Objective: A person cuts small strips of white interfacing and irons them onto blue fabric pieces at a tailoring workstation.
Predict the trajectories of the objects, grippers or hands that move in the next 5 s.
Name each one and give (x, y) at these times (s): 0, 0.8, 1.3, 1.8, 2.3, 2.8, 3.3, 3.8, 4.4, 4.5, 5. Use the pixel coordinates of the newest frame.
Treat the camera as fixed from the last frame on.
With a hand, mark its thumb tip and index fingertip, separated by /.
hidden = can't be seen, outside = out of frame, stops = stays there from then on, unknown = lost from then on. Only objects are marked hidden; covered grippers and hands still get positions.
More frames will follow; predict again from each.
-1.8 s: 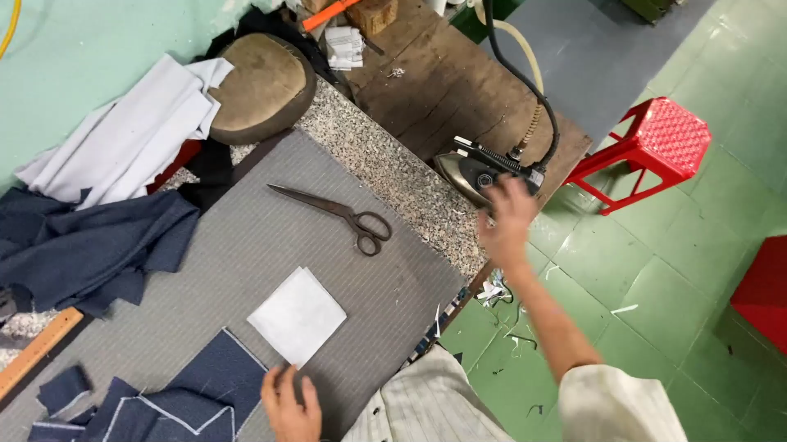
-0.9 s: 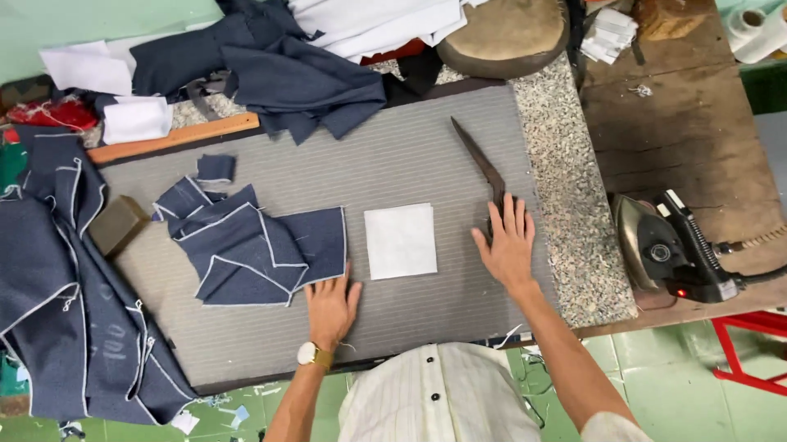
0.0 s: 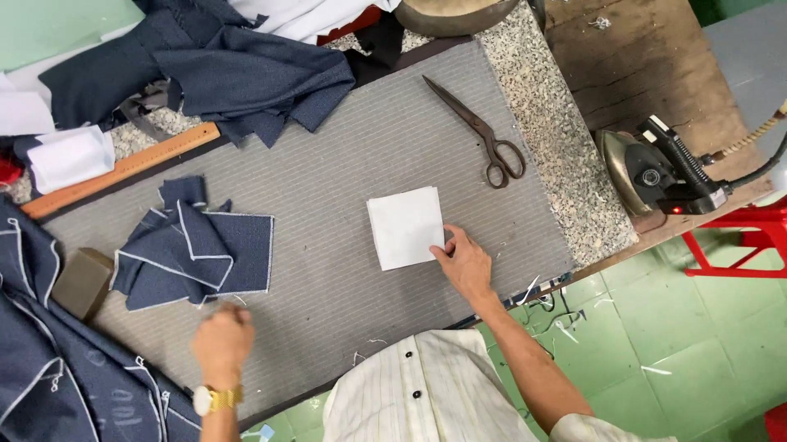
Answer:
white interfacing square: (406, 227) (399, 229) (390, 244) (418, 250) (404, 236) (406, 223) stops
left hand: (239, 313)/(237, 321) (379, 266)/(365, 260) (379, 261)/(375, 257) (384, 250)/(385, 239) (361, 257)/(372, 239) (379, 261)/(363, 236) (413, 248)/(394, 217) (419, 248)/(401, 219) (397, 235)/(381, 206) (403, 237)/(389, 208) (405, 239)/(389, 208)
right hand: (434, 250)/(446, 229) (430, 243)/(429, 237) (420, 260)/(421, 258) (463, 203)/(447, 202) (424, 230)/(421, 214) (439, 235)/(444, 211) (449, 250)/(453, 228) (423, 243)/(422, 221) (394, 225)/(396, 192) (395, 224)/(396, 192) (473, 186)/(477, 160)

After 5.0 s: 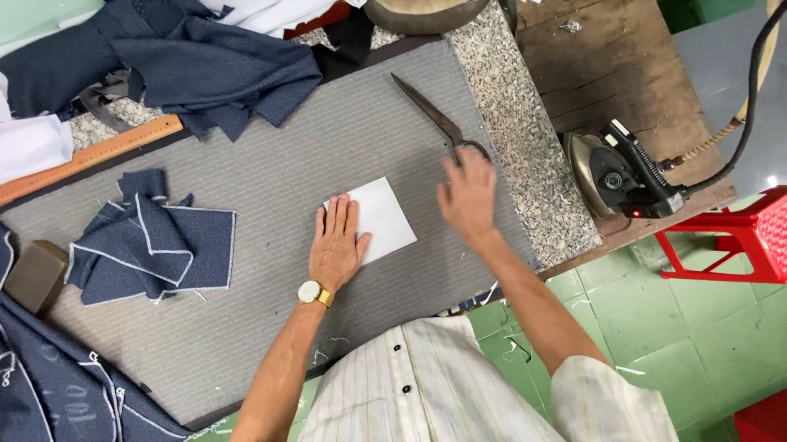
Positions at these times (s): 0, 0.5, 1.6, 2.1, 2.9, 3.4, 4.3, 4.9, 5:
large tailor's scissors: (449, 128) (451, 135) (442, 313) (422, 293) (420, 285) (420, 285) (405, 269) (401, 253) (398, 247)
right hand: (439, 182)/(442, 156) (461, 178)/(462, 147) (459, 356)/(452, 364) (424, 329)/(437, 313) (421, 317)/(436, 304) (421, 317)/(437, 304) (401, 298)/(416, 289) (400, 285)/(409, 278) (396, 279)/(405, 274)

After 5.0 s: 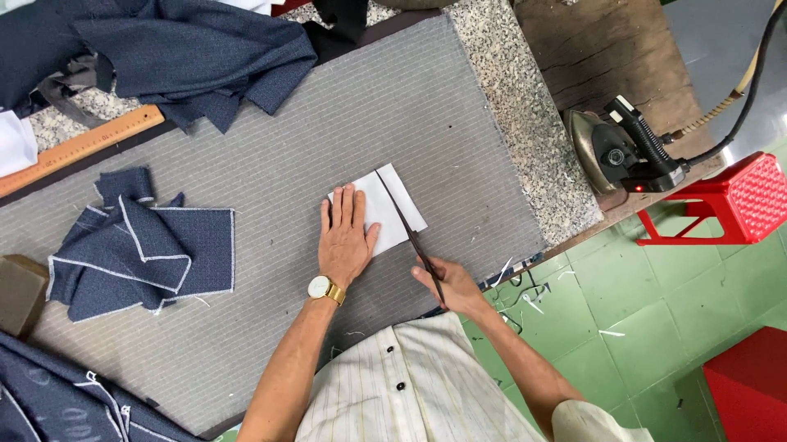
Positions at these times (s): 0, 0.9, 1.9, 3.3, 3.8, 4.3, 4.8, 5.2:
large tailor's scissors: (413, 238) (441, 289) (420, 287) (408, 267) (402, 258) (395, 246) (435, 287) (427, 299)
left hand: (379, 224)/(361, 193) (375, 238)/(364, 198) (378, 241)/(361, 210) stops
right hand: (414, 271)/(418, 264) (452, 329)/(442, 313) (419, 323)/(422, 310) (406, 297)/(413, 291) (400, 292)/(405, 287) (391, 279)/(396, 273) (444, 324)/(438, 311) (433, 337)/(430, 320)

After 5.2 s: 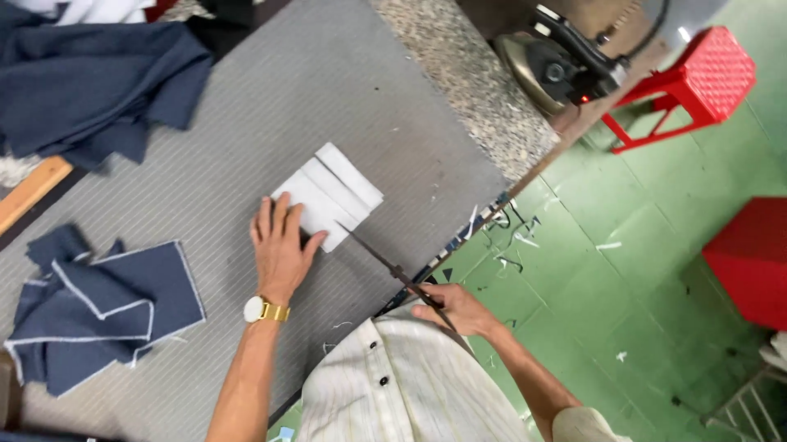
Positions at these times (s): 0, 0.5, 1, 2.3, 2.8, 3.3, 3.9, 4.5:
large tailor's scissors: (400, 274) (402, 279) (414, 285) (381, 278) (379, 276) (378, 276) stops
right hand: (414, 309)/(409, 292) (412, 317)/(409, 301) (436, 321)/(433, 309) (391, 315)/(393, 300) (388, 313)/(392, 299) (387, 312)/(390, 298) (377, 309)/(381, 296) (374, 307)/(381, 294)

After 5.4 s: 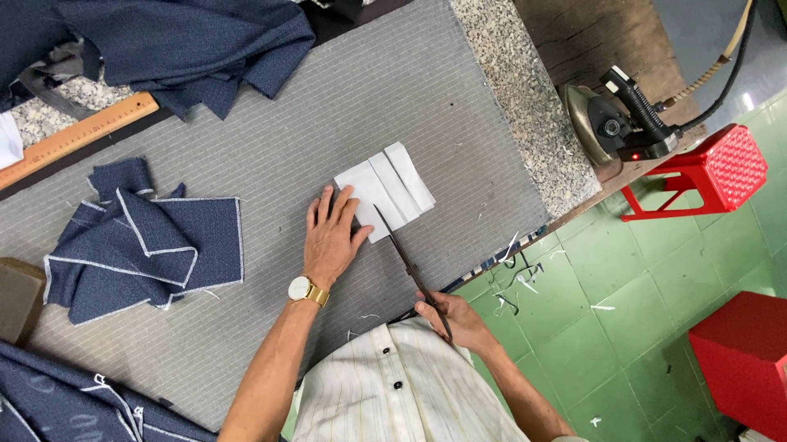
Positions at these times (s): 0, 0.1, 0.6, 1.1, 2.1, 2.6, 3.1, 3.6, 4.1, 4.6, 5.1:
white interfacing square: (376, 196) (376, 196) (376, 196) (376, 196) (376, 196) (379, 197) (382, 198) (358, 172) stops
large tailor's scissors: (413, 271) (412, 269) (402, 255) (391, 236) (484, 155) (480, 151) stops
large white fabric piece: hidden hidden hidden hidden outside outside outside outside outside outside (295, 0)
left hand: (373, 227)/(356, 203) (373, 228)/(357, 204) (372, 228)/(356, 203) (371, 227)/(357, 202) (360, 190)/(349, 170) (364, 195)/(362, 178) (374, 179)/(368, 159) (334, 91)/(310, 67) outside outside outside
right hand: (416, 305)/(417, 302) (415, 303)/(416, 307) (402, 286)/(406, 285) (390, 265)/(396, 267) (483, 194)/(497, 177) (494, 184)/(494, 159) (435, 156)/(431, 138) (380, 91)/(379, 74) (385, 86)/(383, 71) (388, 80)/(385, 73) (384, 91)/(383, 73)

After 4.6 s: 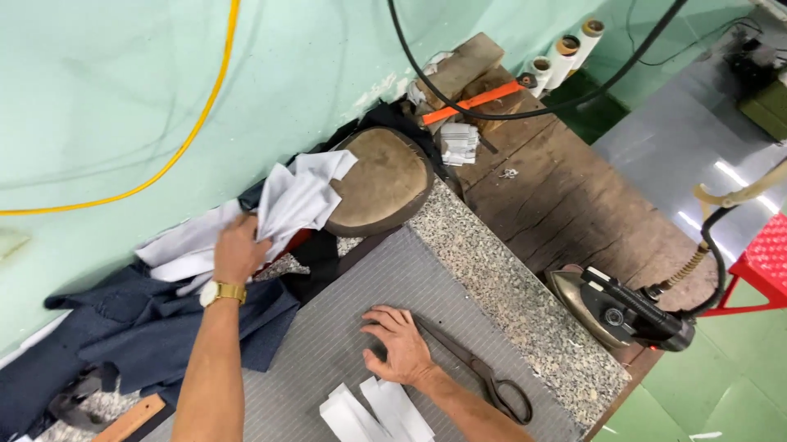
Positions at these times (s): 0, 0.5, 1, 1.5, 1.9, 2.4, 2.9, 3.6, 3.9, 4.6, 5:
large white fabric piece: (221, 239) (277, 270) (273, 263) (285, 262) (281, 279) (274, 301) (279, 310) (265, 311) stops
small crumpled white fabric: (310, 187) (311, 188) (311, 188) (311, 188) (311, 188) (311, 188) (311, 188) (311, 188) (311, 188) (313, 176) (209, 211)
short white interfacing strip: hidden hidden hidden hidden hidden (230, 256) (230, 256) (253, 246) (299, 258) (425, 292) (425, 292)
crumpled navy fabric: (215, 334) (215, 334) (215, 334) (215, 334) (175, 357) (169, 379) (173, 398) (180, 396) stops
left hand: (271, 237)/(264, 230) (271, 288)/(280, 287) (310, 289)/(283, 234) (245, 234)/(255, 216) (226, 273)/(229, 274) (280, 308)/(251, 271) (283, 314)/(254, 293) (235, 260)/(239, 254) (236, 253)/(244, 253) (329, 199)/(311, 187) (176, 222)/(173, 213)

